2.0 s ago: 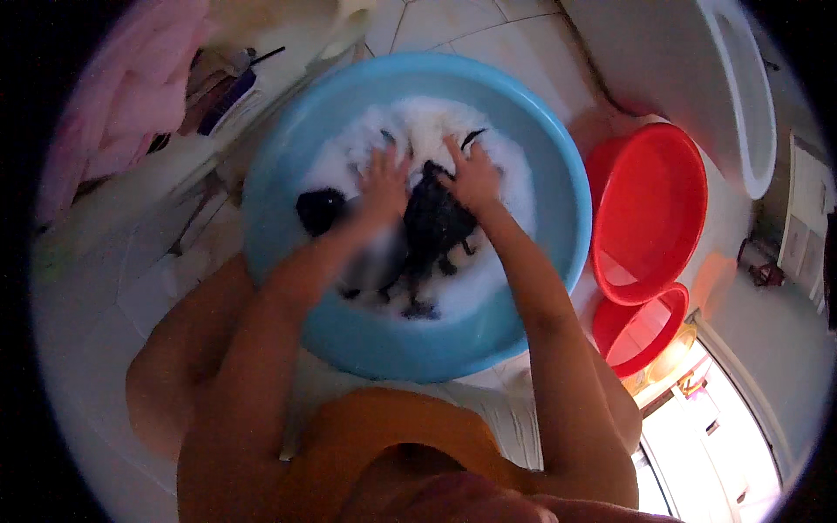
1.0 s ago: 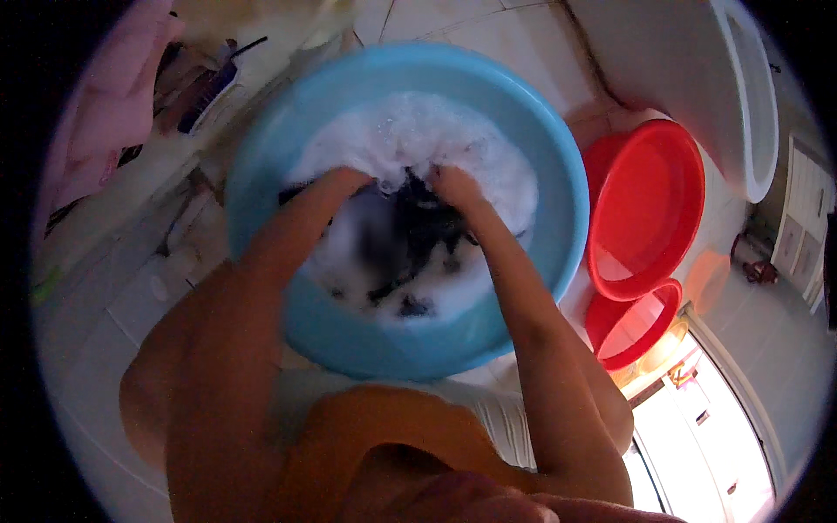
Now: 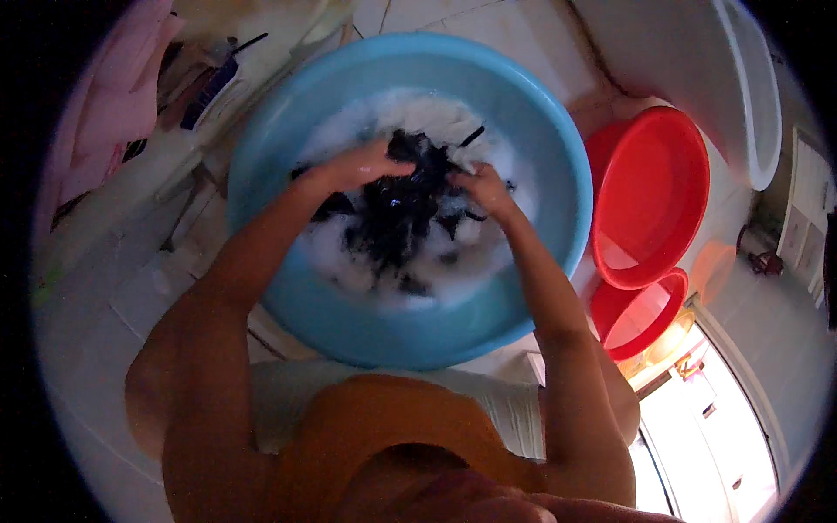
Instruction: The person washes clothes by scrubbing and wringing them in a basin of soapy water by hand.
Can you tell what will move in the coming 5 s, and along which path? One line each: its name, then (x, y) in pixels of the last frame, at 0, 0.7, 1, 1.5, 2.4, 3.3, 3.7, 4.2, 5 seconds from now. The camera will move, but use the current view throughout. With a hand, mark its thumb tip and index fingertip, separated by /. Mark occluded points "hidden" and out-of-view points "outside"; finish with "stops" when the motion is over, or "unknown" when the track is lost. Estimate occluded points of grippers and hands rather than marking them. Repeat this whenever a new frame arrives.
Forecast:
wet black and white garment: (403, 203) (401, 201) (412, 201) (406, 209) (419, 231) (396, 217) (389, 241) (409, 239) (395, 245)
left hand: (412, 171)/(413, 157) (395, 155)/(390, 141) (473, 199)/(466, 169) (417, 172)/(409, 148) (391, 266)/(376, 242) (390, 242)/(402, 236) (377, 283)/(399, 267) (365, 257)/(348, 240) (353, 268)/(346, 248)
right hand: (449, 176)/(454, 175) (440, 173)/(443, 170) (453, 141)/(435, 138) (446, 165)/(444, 165) (466, 229)/(466, 212) (449, 192)/(447, 187) (420, 183)/(379, 185) (431, 241)/(421, 236) (430, 275)/(434, 249)

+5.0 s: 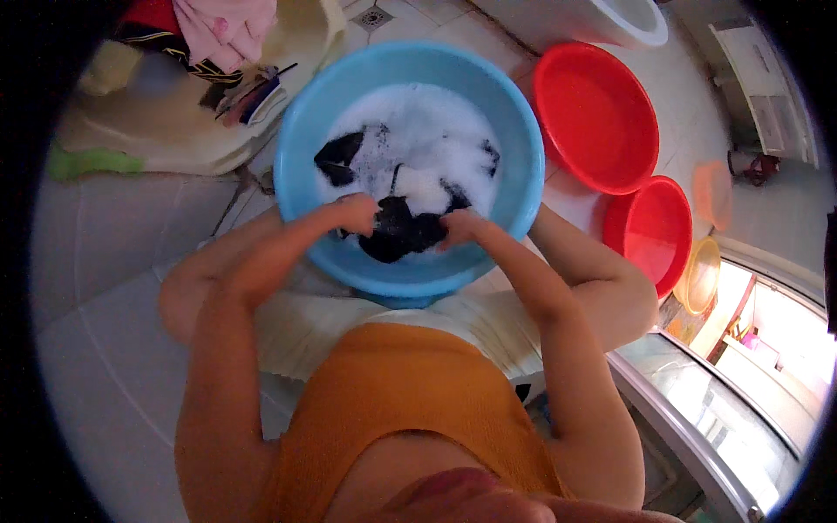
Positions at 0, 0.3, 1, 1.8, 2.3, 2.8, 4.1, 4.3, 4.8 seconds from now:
wet black and white garment: (403, 224) (415, 174) (418, 216) (418, 198) (411, 214) (395, 200) (392, 182) (386, 200) (396, 186)
left hand: (366, 240)/(360, 227) (379, 147)/(378, 138) (402, 160)/(401, 134) (400, 167)/(413, 151) (409, 217)/(403, 204) (367, 167)/(378, 156) (452, 164)/(440, 176) (397, 139)/(394, 147) (370, 145)/(379, 142)
right hand: (440, 253)/(441, 234) (467, 172)/(458, 167) (429, 169)/(432, 159) (425, 185)/(429, 169) (430, 208)/(430, 191) (454, 196)/(452, 185) (430, 155)/(409, 159) (405, 162)/(388, 168) (436, 187)/(439, 181)

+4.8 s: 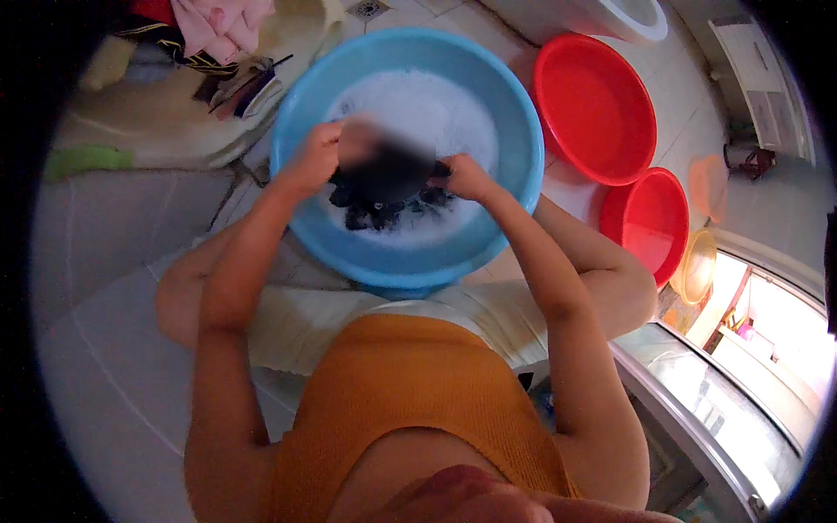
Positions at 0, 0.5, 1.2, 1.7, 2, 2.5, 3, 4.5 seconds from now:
wet black and white garment: (388, 183) (381, 204) (389, 185) (382, 172) (377, 193) (399, 181) (374, 164) (375, 165)
left hand: (360, 145)/(369, 141) (410, 157)/(404, 157) (380, 176)/(378, 168) (358, 134)/(357, 125) (405, 135)/(390, 148) (387, 191)/(377, 183) (336, 121)/(340, 123) (365, 127)/(372, 128)
right hand: (428, 181)/(430, 175) (388, 150)/(374, 158) (414, 179)/(423, 167) (405, 144)/(401, 157) (384, 136)/(362, 143) (407, 138)/(405, 152) (418, 165)/(409, 164) (384, 197)/(386, 184)

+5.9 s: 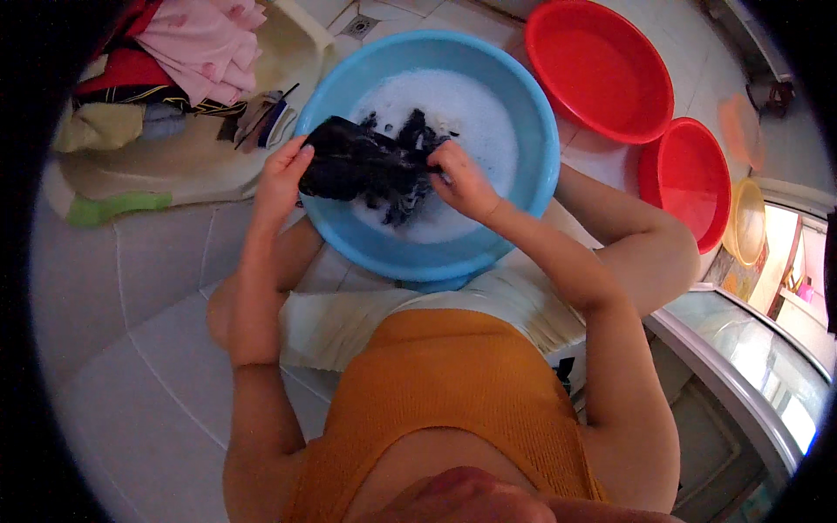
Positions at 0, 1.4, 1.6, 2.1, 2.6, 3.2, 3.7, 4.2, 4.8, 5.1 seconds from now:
wet black and white garment: (373, 166) (377, 177) (361, 163) (310, 193) (419, 185) (391, 187) (416, 161) (341, 206) (337, 209) (384, 183)
left hand: (308, 148)/(317, 140) (327, 163)/(325, 158) (280, 134)/(268, 136) unknown
right hand: (431, 178)/(424, 159) (444, 169)/(434, 157) (453, 135)/(443, 124) (494, 41)/(469, 42) (414, 137)/(402, 126) (439, 186)/(439, 173) (356, 157)/(355, 140) (395, 176)/(391, 150) (398, 226)/(398, 226) (410, 236)/(410, 236)

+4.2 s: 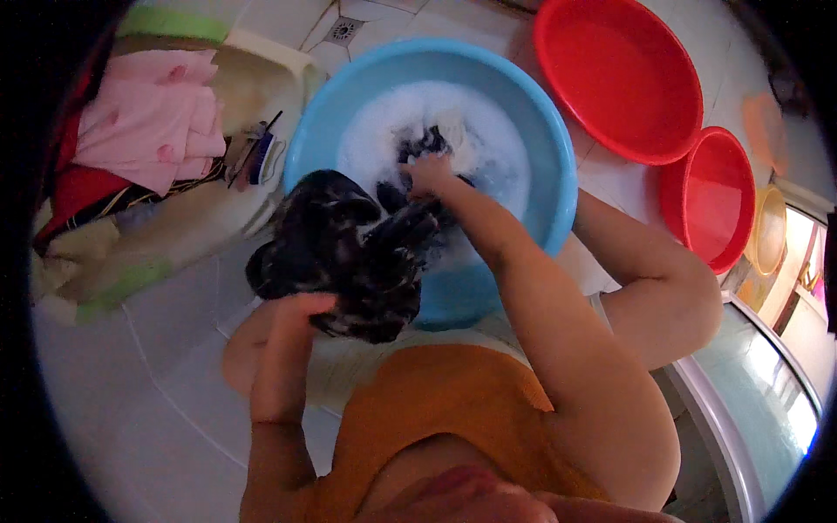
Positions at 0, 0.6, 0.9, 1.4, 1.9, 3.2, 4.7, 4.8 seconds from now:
wet black and white garment: (353, 252) (349, 252) (397, 215) (437, 192) (449, 225) (437, 223) (434, 232) (430, 238)
left hand: (313, 281)/(326, 233) (292, 277)/(317, 221) (350, 201)/(378, 184) (404, 145)/(406, 132) (407, 181)/(401, 178) (397, 183)/(401, 167) (460, 177)/(452, 179) (429, 172)/(421, 176)
right hand: (407, 192)/(400, 161) (414, 241)/(414, 240) (428, 251)/(428, 250) (496, 216)/(498, 212) (451, 173)/(450, 148) (438, 208)/(442, 188) (440, 163)/(433, 166) (432, 163)/(425, 166)

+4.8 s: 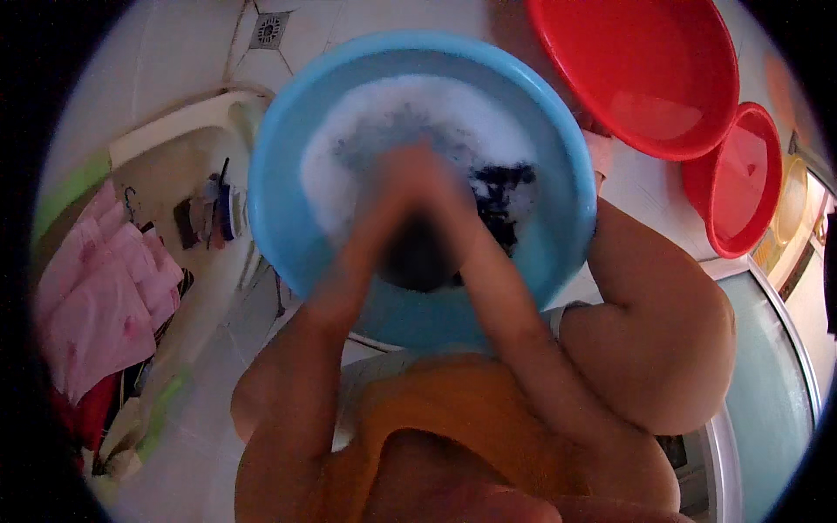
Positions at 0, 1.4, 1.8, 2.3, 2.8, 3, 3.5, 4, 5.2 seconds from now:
wet black and white garment: (426, 245) (433, 239) (428, 233) (424, 224) (439, 247) (442, 238) (450, 256) (433, 259) (430, 214)
left hand: (413, 169)/(404, 174) (431, 157)/(419, 147) (430, 160)/(423, 138) (416, 129)/(409, 126) (445, 154)/(427, 135) (450, 153)/(432, 153) (444, 248)/(425, 236) (394, 301)/(390, 289) (478, 135)/(473, 128)
right hand: (413, 163)/(407, 165) (432, 146)/(420, 147) (438, 164)/(452, 162) (435, 140)/(423, 141) (439, 151)/(432, 151) (440, 156)/(428, 153) (454, 259)/(464, 233) (503, 223)/(492, 214) (447, 120)/(439, 125)

